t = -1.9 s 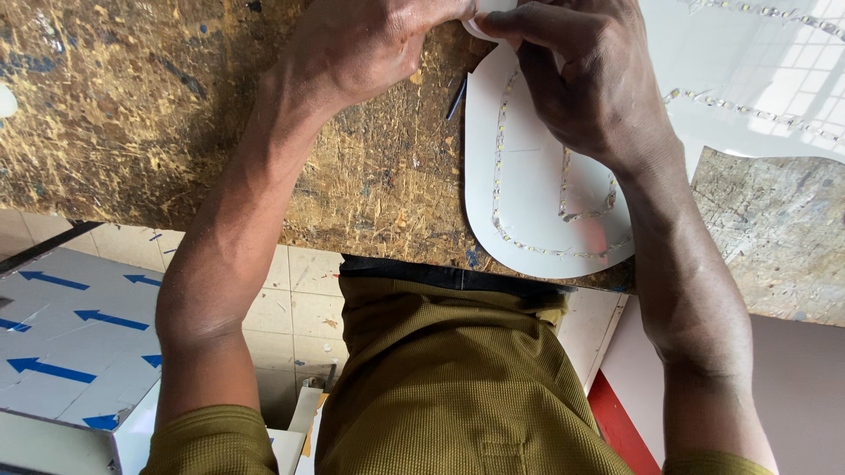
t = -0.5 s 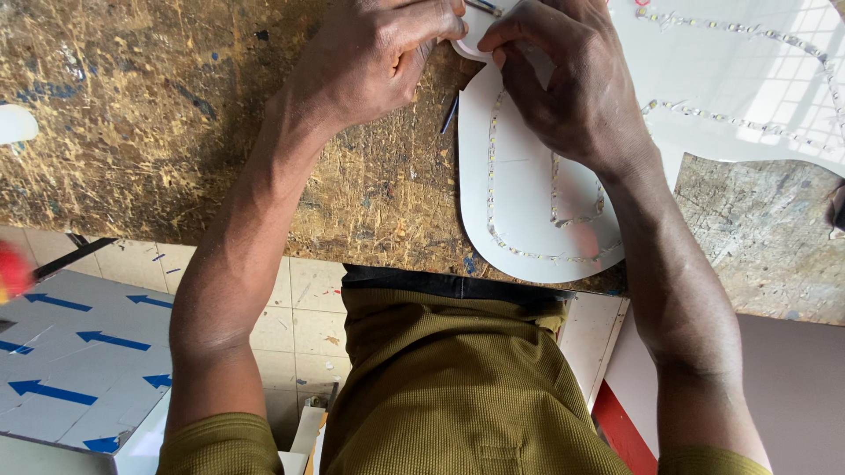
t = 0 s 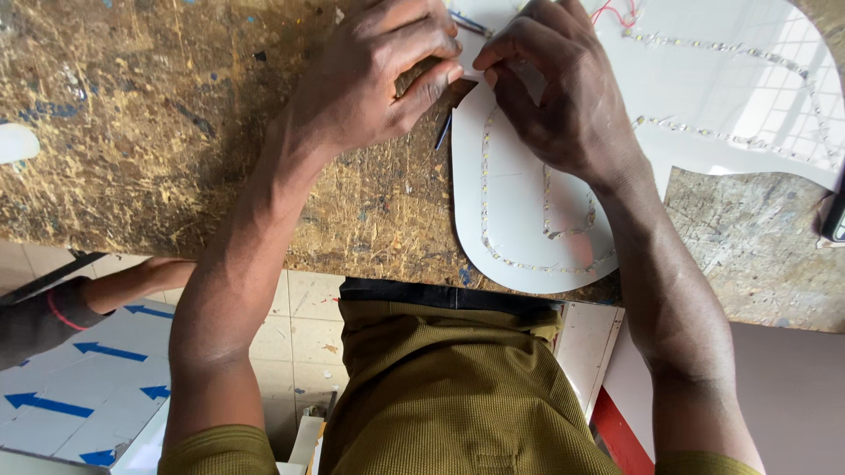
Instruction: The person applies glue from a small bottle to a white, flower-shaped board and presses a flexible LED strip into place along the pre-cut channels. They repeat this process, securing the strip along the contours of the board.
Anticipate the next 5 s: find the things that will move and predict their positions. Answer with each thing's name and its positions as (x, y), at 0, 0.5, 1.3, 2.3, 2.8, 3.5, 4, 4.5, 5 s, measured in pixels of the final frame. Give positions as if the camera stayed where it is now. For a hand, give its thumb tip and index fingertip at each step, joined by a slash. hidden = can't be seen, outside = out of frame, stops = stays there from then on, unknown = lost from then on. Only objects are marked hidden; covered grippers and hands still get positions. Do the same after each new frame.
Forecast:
long white flexible strip: (467, 74) outside outside outside outside outside outside outside outside
left hand: (460, 64)/(448, 64) (486, 78)/(443, 61) (481, 76)/(445, 62) (468, 60)/(452, 69) (462, 56)/(451, 68) (475, 69)/(458, 68) (489, 78)/(455, 72) (489, 79)/(446, 69) (467, 84)/(453, 65)
right hand: (495, 69)/(485, 71) (490, 69)/(488, 64) (531, 62)/(504, 63) (522, 88)/(495, 86) (516, 95)/(498, 100) (508, 109)/(496, 103) (516, 104)/(500, 90) (511, 108)/(504, 73) (516, 134)/(516, 120)

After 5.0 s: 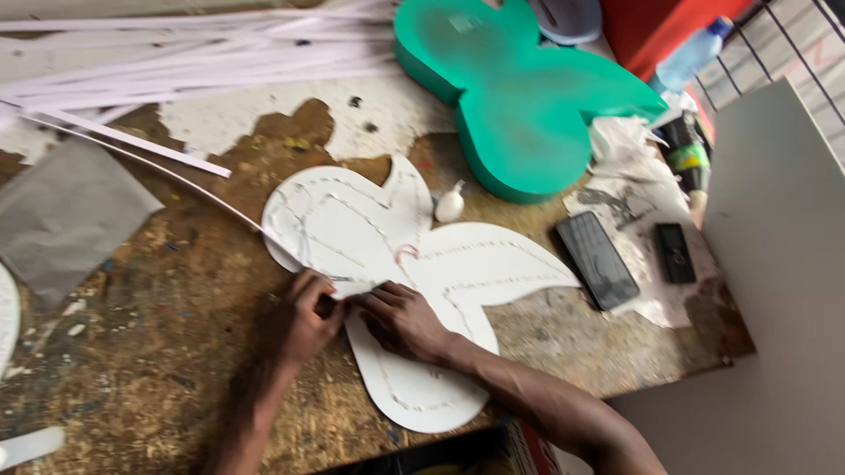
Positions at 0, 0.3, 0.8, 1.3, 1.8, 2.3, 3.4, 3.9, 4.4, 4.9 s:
long white flexible strip: (198, 189) (223, 205) (207, 205) (220, 210) (230, 214) (221, 212) (205, 201) (211, 205) (207, 191) (210, 179)
left hand: (344, 304)/(330, 297) (335, 298)/(323, 294) (348, 298)/(327, 294) (326, 297)/(323, 300) (319, 294)/(322, 301) (310, 286)/(316, 288) (311, 285)/(313, 289) (308, 284)/(312, 287) (313, 283)/(314, 282) (316, 281)/(316, 280)
right hand: (361, 314)/(358, 308) (365, 312)/(360, 306) (365, 306)/(361, 302) (357, 293)/(348, 298) (358, 292)/(348, 300) (357, 291)/(349, 297) (375, 270)/(363, 260) (374, 272)/(365, 262) (377, 271)/(370, 262) (378, 270)/(375, 259)

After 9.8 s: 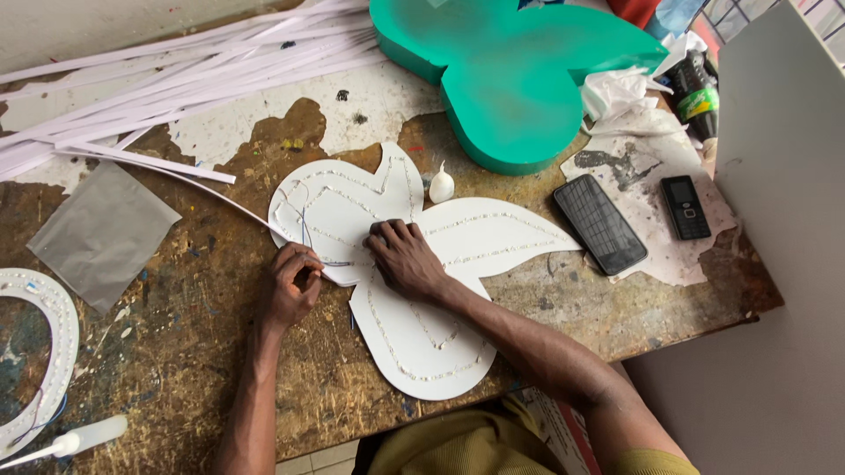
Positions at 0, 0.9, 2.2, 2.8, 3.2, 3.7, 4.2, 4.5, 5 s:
right hand: (374, 257)/(376, 249) (378, 258)/(373, 249) (358, 273)/(354, 270) (351, 282)/(345, 277) (351, 283)/(344, 280) (350, 283)/(343, 281) (350, 282)/(344, 282) stops

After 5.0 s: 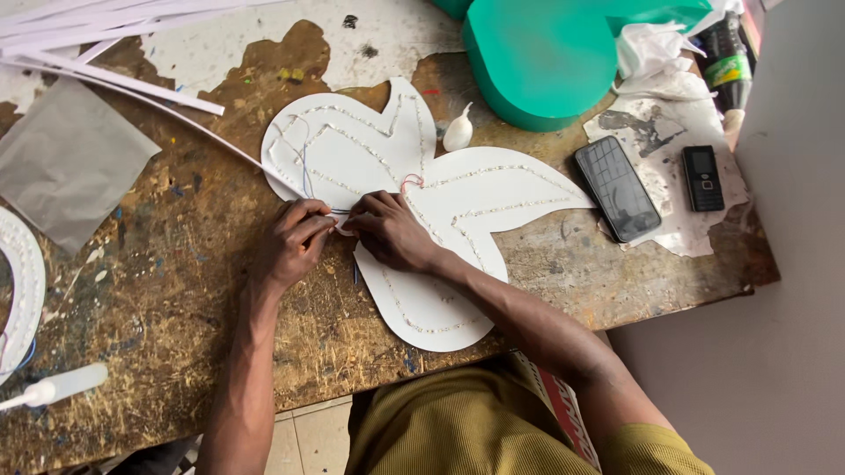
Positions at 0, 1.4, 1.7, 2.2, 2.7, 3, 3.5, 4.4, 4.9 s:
long white flexible strip: (209, 133) (191, 129) (198, 135) (202, 137) (218, 137) (208, 144) (206, 139) (199, 165) (188, 169)
right hand: (359, 234)/(354, 233) (415, 236)/(426, 189) (411, 235)/(425, 186) (410, 235)/(423, 185) (413, 234)/(426, 186) (412, 228)/(413, 203) (350, 229)/(344, 228) stops

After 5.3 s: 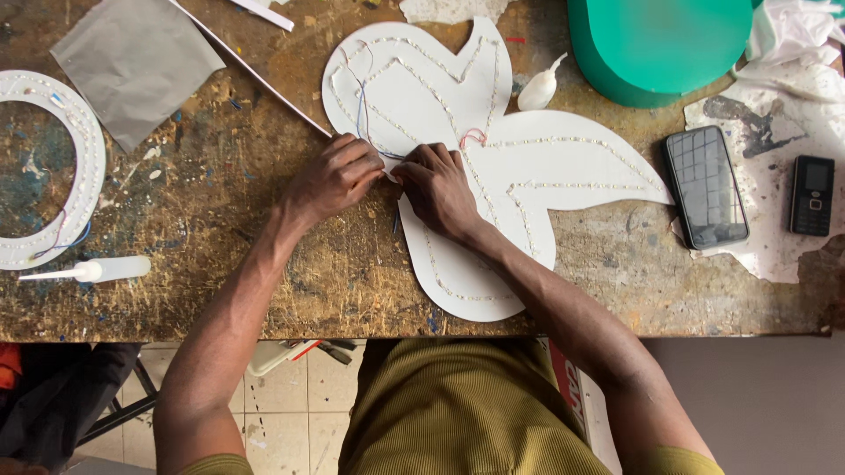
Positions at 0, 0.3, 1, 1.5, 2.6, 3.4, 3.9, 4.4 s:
long white flexible strip: (253, 73) (259, 79) (257, 91) (255, 98) (258, 105) (245, 111) (253, 111) (250, 103)
small rounded glue bottle: (537, 90) (537, 90) (537, 90) (537, 90) (537, 90) (537, 90) (537, 90) (474, 109)
right hand: (398, 179)/(397, 178) (398, 179)/(397, 178) (396, 178)/(398, 180) (396, 178)/(397, 180) (397, 177)/(396, 177) (399, 178)/(390, 174) (529, 115)/(573, 88) (466, 100)/(478, 71)

